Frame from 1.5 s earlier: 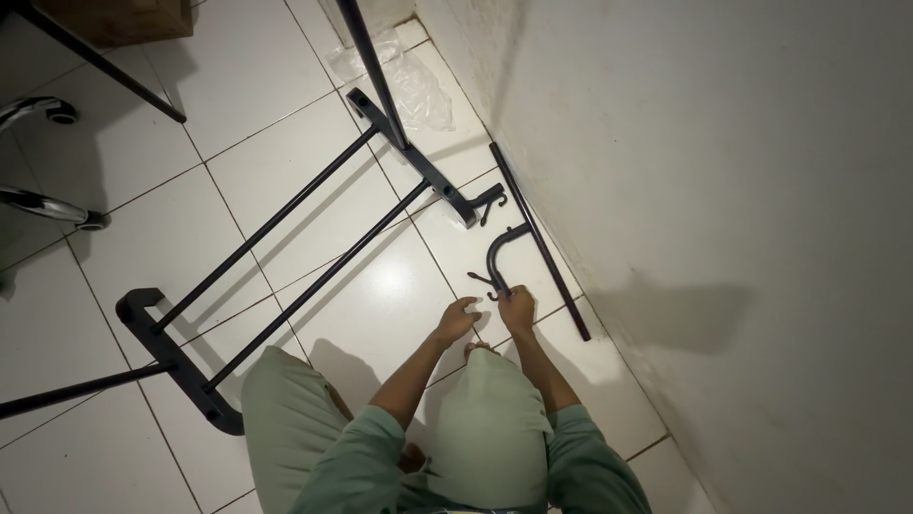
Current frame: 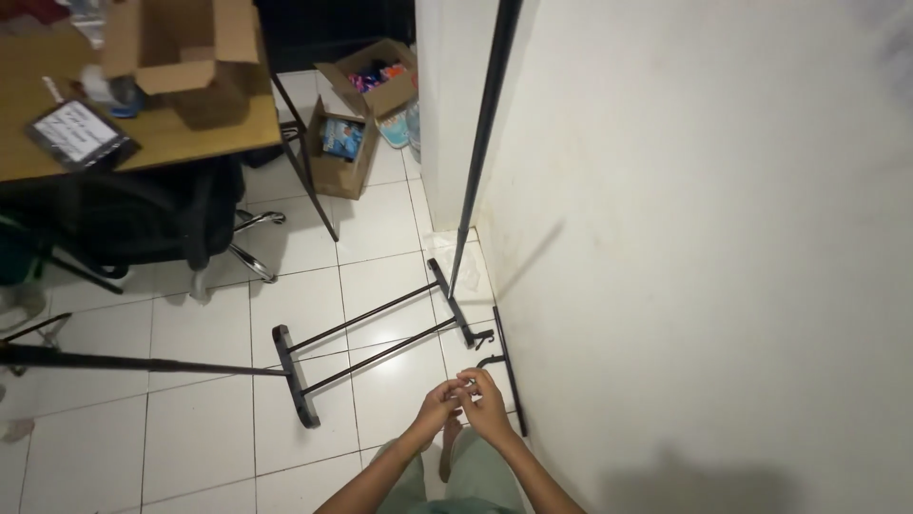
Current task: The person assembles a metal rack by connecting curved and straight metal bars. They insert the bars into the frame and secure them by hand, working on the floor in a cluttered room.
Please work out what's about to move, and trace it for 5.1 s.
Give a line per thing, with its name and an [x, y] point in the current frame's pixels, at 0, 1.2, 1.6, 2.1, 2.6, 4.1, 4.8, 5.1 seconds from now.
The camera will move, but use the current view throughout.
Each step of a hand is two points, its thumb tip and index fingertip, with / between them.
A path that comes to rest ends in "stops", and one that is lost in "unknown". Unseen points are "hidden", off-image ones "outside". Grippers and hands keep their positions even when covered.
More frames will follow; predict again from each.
straight black metal tube: [502, 50] [502, 50] [479, 56] [487, 25] [493, 28] [517, 14] outside [511, 23]
black metal rack frame: [374, 337] [374, 337] [366, 330] [362, 330] [358, 325] stops
left hand: [463, 396]/[468, 384] [431, 283]/[437, 271] [469, 232]/[459, 208] [482, 221]/[473, 205] [483, 208]/[478, 188] [489, 210]/[492, 211] stops
right hand: [462, 390]/[462, 374] [472, 232]/[498, 208] [457, 179]/[473, 176] [470, 155]/[463, 186] [467, 162]/[467, 190] [478, 163]/[479, 179] [472, 152]/[476, 168] [473, 158]/[473, 184]

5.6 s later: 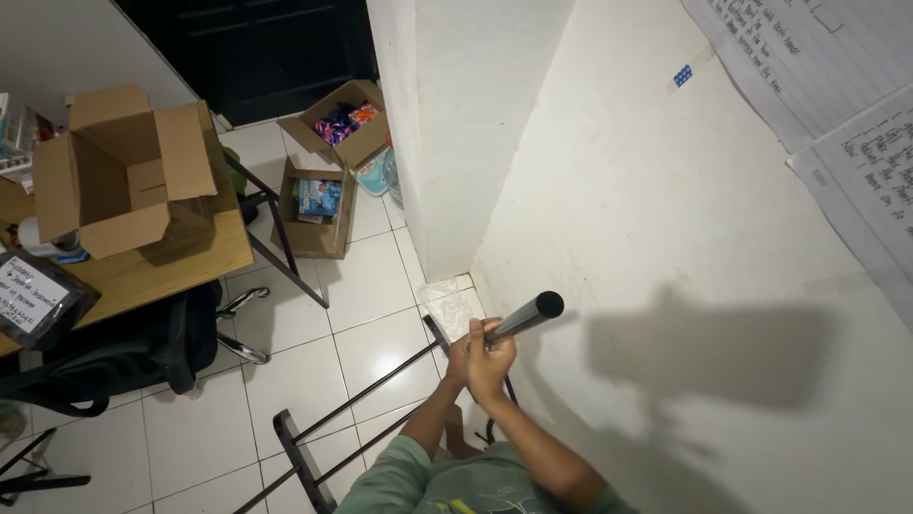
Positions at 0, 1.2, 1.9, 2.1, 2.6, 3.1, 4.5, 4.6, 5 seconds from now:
straight black metal tube: [515, 323] [498, 307] [508, 268] [531, 269] [519, 253] [499, 246] [497, 268] [496, 270] [504, 277]
right hand: [472, 323]/[477, 336] [457, 325]/[470, 340] [461, 317]/[476, 328] [472, 315]/[474, 322] [465, 321]/[477, 332] [453, 329]/[477, 336] [452, 334]/[472, 343] [452, 326]/[465, 337] [461, 313]/[466, 340]

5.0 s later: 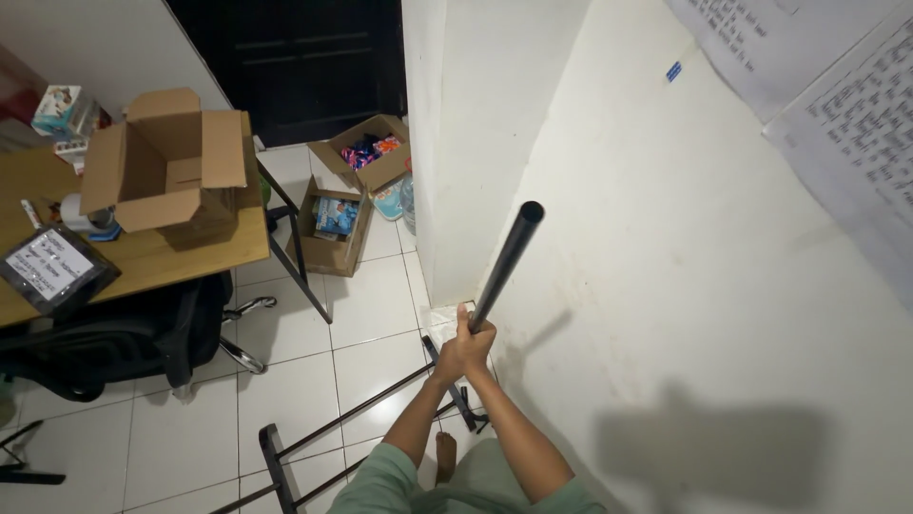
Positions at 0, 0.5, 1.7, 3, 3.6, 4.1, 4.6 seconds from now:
straight black metal tube: [502, 271] [491, 299] [471, 264] [480, 401] [500, 443] [491, 456] [503, 470]
left hand: [483, 341]/[476, 323] [485, 340]/[482, 332] [452, 338]/[451, 323] [482, 415]/[487, 393] [502, 454]/[507, 435] [487, 474]/[494, 457] [446, 445]/[451, 435]
right hand: [458, 306]/[461, 334] [462, 313]/[460, 334] [479, 342]/[493, 352] [522, 494]/[523, 472] outside/[525, 503] outside/[509, 509] [500, 508]/[507, 495]

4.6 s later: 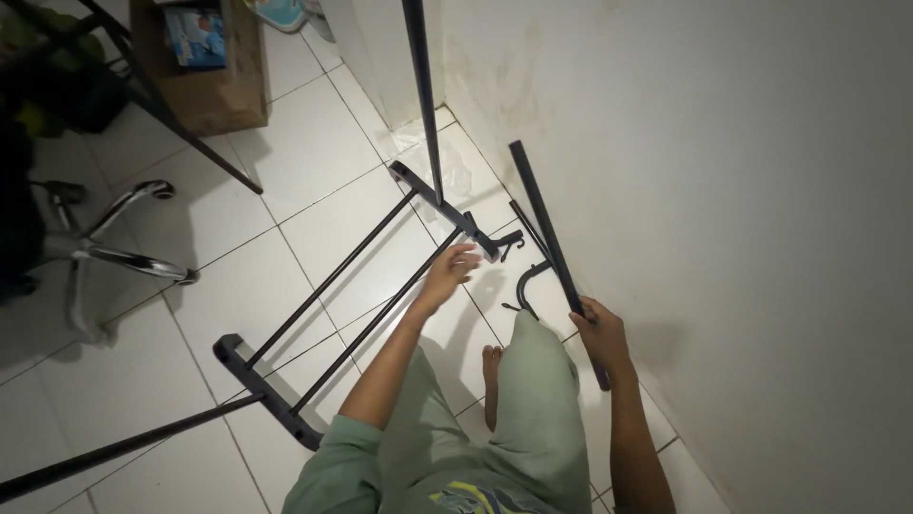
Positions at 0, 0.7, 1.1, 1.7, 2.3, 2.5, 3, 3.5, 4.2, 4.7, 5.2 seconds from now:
straight black metal tube: [561, 267] [529, 302] [509, 266] [498, 246] [500, 227] [501, 228] [503, 231] [497, 235] stops
black metal rack frame: [357, 300] [354, 291] [340, 301] [326, 303] [322, 302] stops
curved black connector with hook: [522, 283] [522, 283] [522, 283] [522, 283] [520, 258] stops
curved black connector with hook: [499, 243] [499, 243] [499, 243] [499, 243] [491, 226] stops
left hand: [470, 261]/[473, 248] [426, 293]/[405, 274] [403, 297]/[389, 283] [385, 308]/[373, 292] [374, 312]/[364, 294] [374, 314]/[363, 296] [380, 309]/[359, 288] [400, 309]/[379, 291] [395, 300]/[390, 287] [386, 283]/[383, 259] [374, 263]/[383, 225]
right hand: [570, 313]/[575, 296] [529, 342]/[534, 332] [517, 325]/[523, 314] [493, 303]/[498, 291] [502, 280]/[514, 277] [507, 278]/[519, 276] [507, 281]/[519, 275] [497, 294]/[501, 287] [483, 265]/[482, 254] [464, 281]/[455, 265] [421, 250]/[415, 204]

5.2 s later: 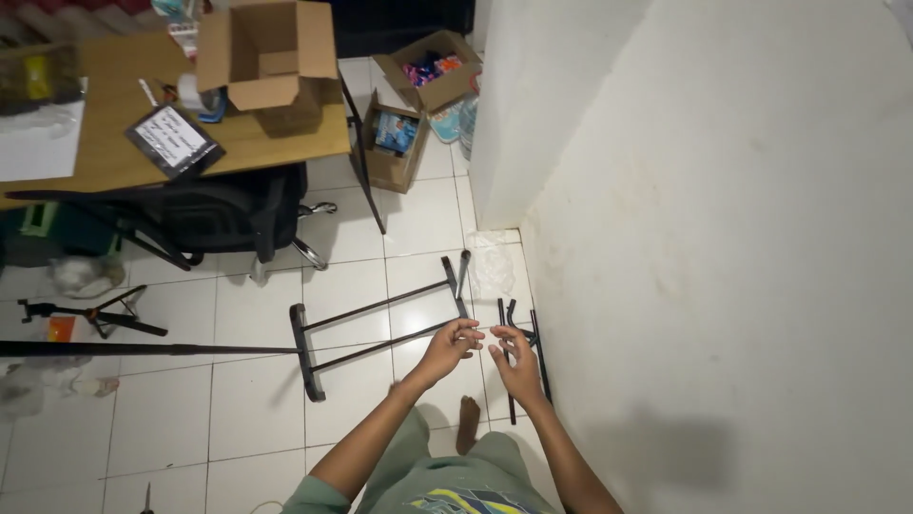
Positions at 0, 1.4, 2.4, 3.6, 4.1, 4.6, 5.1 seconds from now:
black metal rack frame: [382, 324] [390, 294] [310, 315] [203, 377] [194, 343] [209, 325] [169, 319]
straight black metal tube: [83, 348] [83, 348] [83, 348] [96, 282] [92, 286] [100, 298] [109, 307]
left hand: [468, 341]/[476, 326] [475, 254]/[474, 242] [291, 340]/[274, 328] [166, 336]/[161, 327] [155, 317]/[145, 312] [165, 314]/[165, 311] [116, 315]/[131, 302]
right hand: [491, 347]/[495, 329] [460, 238]/[467, 232] [292, 300]/[290, 287] outside/[28, 337] outside/[33, 335] [1, 316]/[44, 331] [4, 319]/[52, 331]

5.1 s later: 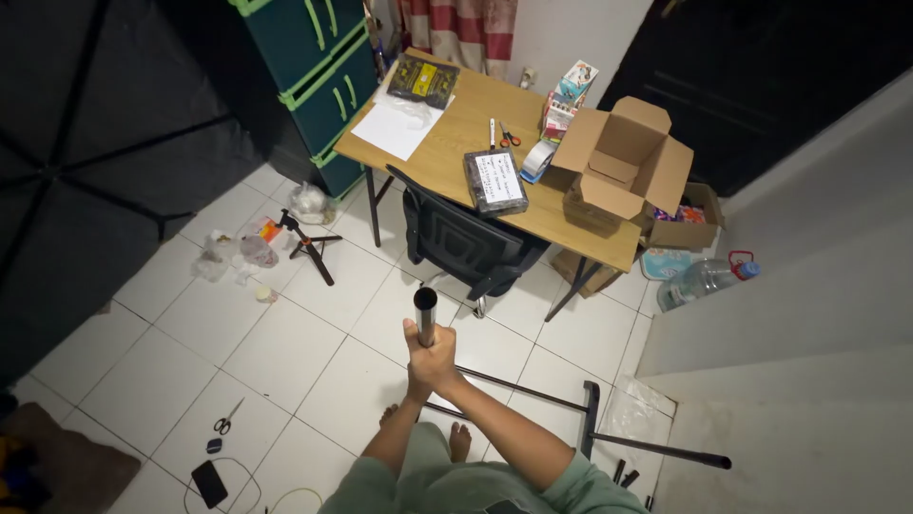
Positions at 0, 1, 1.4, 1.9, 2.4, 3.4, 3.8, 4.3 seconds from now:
straight black metal tube: [425, 324] [428, 325] [440, 323] [449, 331] [451, 324] [436, 318] [434, 347] [434, 338]
left hand: [428, 336]/[439, 330] [443, 342]/[436, 332] [440, 338]/[445, 333] [445, 339]/[437, 332] [449, 345]/[448, 339] stops
right hand: [406, 322]/[425, 351] [397, 334]/[426, 349] [408, 337]/[422, 344] [417, 368]/[442, 360] [418, 330]/[426, 354] [407, 363]/[434, 358] [410, 341]/[416, 361] [410, 356]/[421, 357]

